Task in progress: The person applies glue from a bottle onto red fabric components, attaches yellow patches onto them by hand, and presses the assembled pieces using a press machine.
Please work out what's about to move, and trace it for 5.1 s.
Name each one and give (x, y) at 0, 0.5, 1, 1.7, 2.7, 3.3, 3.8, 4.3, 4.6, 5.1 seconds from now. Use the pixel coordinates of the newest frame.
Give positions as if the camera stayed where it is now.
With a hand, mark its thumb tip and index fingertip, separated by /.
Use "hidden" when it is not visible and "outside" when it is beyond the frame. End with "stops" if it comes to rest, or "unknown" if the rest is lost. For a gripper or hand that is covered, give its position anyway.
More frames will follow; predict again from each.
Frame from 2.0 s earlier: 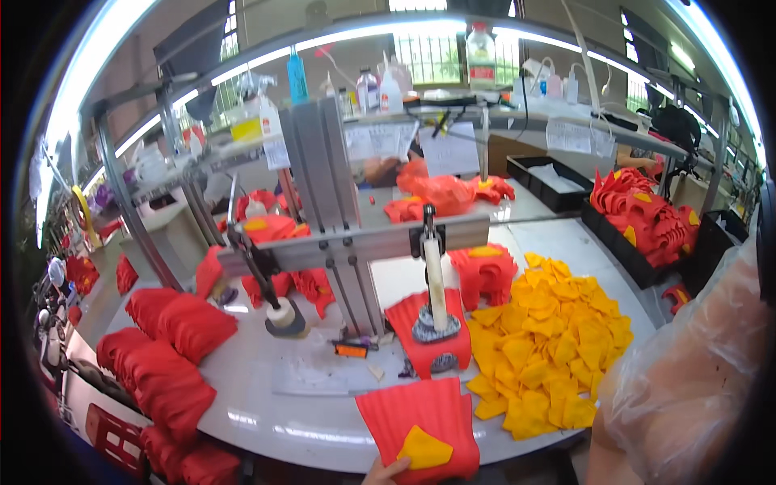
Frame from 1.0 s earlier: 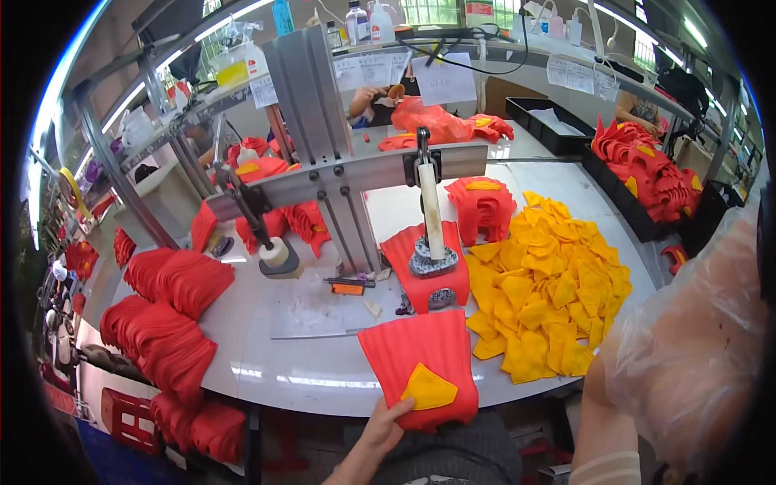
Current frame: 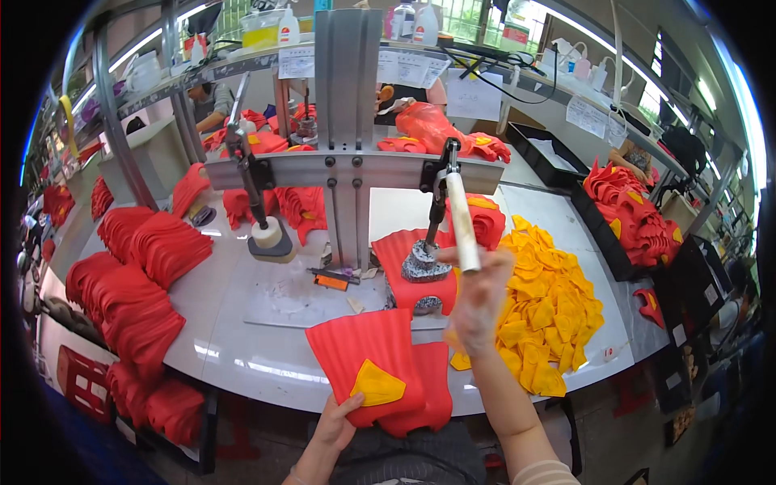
red cape with yellow patch: (366, 363) (352, 346) (373, 324) (401, 295) (417, 272) (420, 272) (414, 280) (419, 271) stops
red cape with yellow patch: (417, 272) (417, 272) (438, 268) (479, 208) stops
small stack of plain red capes: (422, 390) (422, 390) (422, 390) (422, 390) (422, 390) (422, 390) (422, 390) (422, 390) (410, 380) (410, 378)
white press lever handle: (462, 222) (450, 74) (450, 74) (450, 74) (450, 74) (467, 224) (444, 210) (446, 218) stops
left hand: (361, 395)/(362, 371) (341, 376)/(344, 357) unknown
right hand: (491, 284)/(479, 259) (483, 178)/(484, 166) (447, 281)/(469, 265) (501, 220)/(513, 217) (466, 262)/(482, 248) (443, 226)/(449, 214) (433, 241)/(433, 237) (437, 382)/(449, 359) (430, 422)/(448, 396) (429, 417)/(447, 400)

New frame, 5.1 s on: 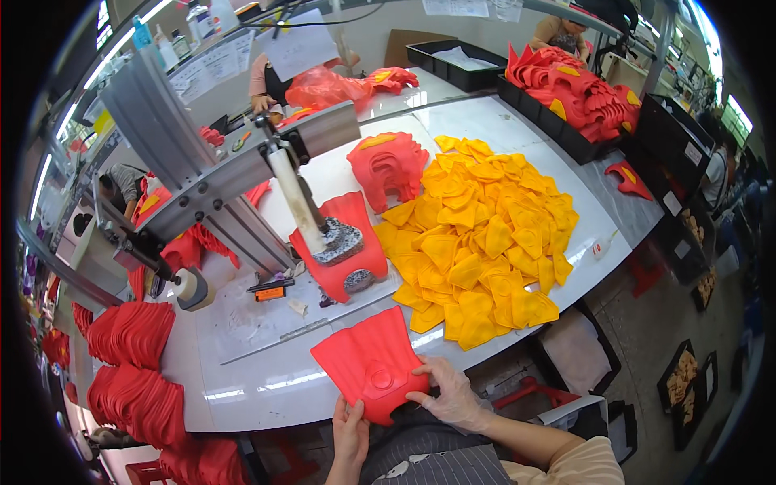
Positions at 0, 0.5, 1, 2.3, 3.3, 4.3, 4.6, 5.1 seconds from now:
left hand: (361, 402)/(353, 384) (357, 401)/(342, 383) (358, 411)/(337, 390) (368, 397)/(368, 377) (365, 397)/(366, 376) (366, 396)/(368, 377) (366, 397)/(369, 378) (366, 393)/(355, 377)
right hand: (411, 394)/(420, 371) (410, 392)/(419, 366) (413, 383)/(409, 367) (412, 391)/(413, 362) (412, 388)/(412, 359) stops

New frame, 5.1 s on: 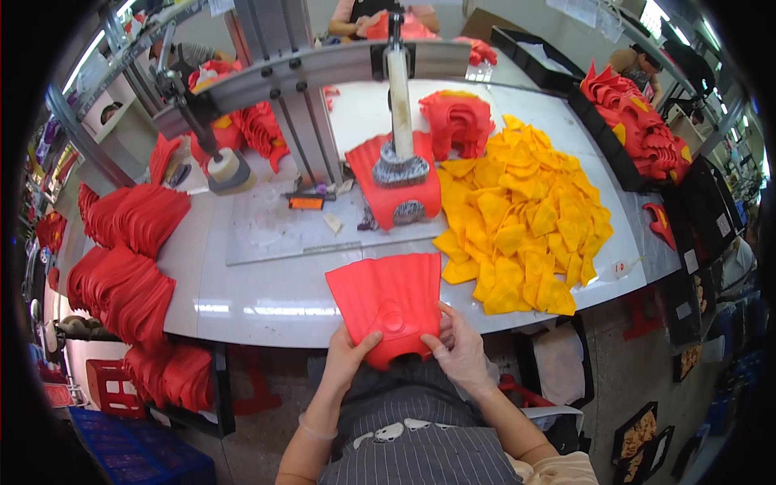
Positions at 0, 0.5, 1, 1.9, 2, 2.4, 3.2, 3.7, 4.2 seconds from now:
clear plastic glove: hidden hidden hidden hidden hidden hidden (391, 402) (416, 394) (416, 370)
left hand: (379, 333)/(369, 315) (339, 321)/(312, 296) (382, 404)/(387, 398) (384, 407)/(386, 403) (384, 408)/(387, 404) (374, 417)/(386, 412) (373, 425)/(374, 418) (385, 407)/(381, 403) (388, 364)/(383, 350)
right hand: (428, 336)/(438, 308) (441, 319)/(445, 304) (413, 410)/(410, 404) (415, 412)/(408, 406) (412, 413)/(406, 407) (409, 410)/(404, 401) (407, 404)/(394, 389) (431, 373)/(433, 373) (442, 339)/(451, 320)

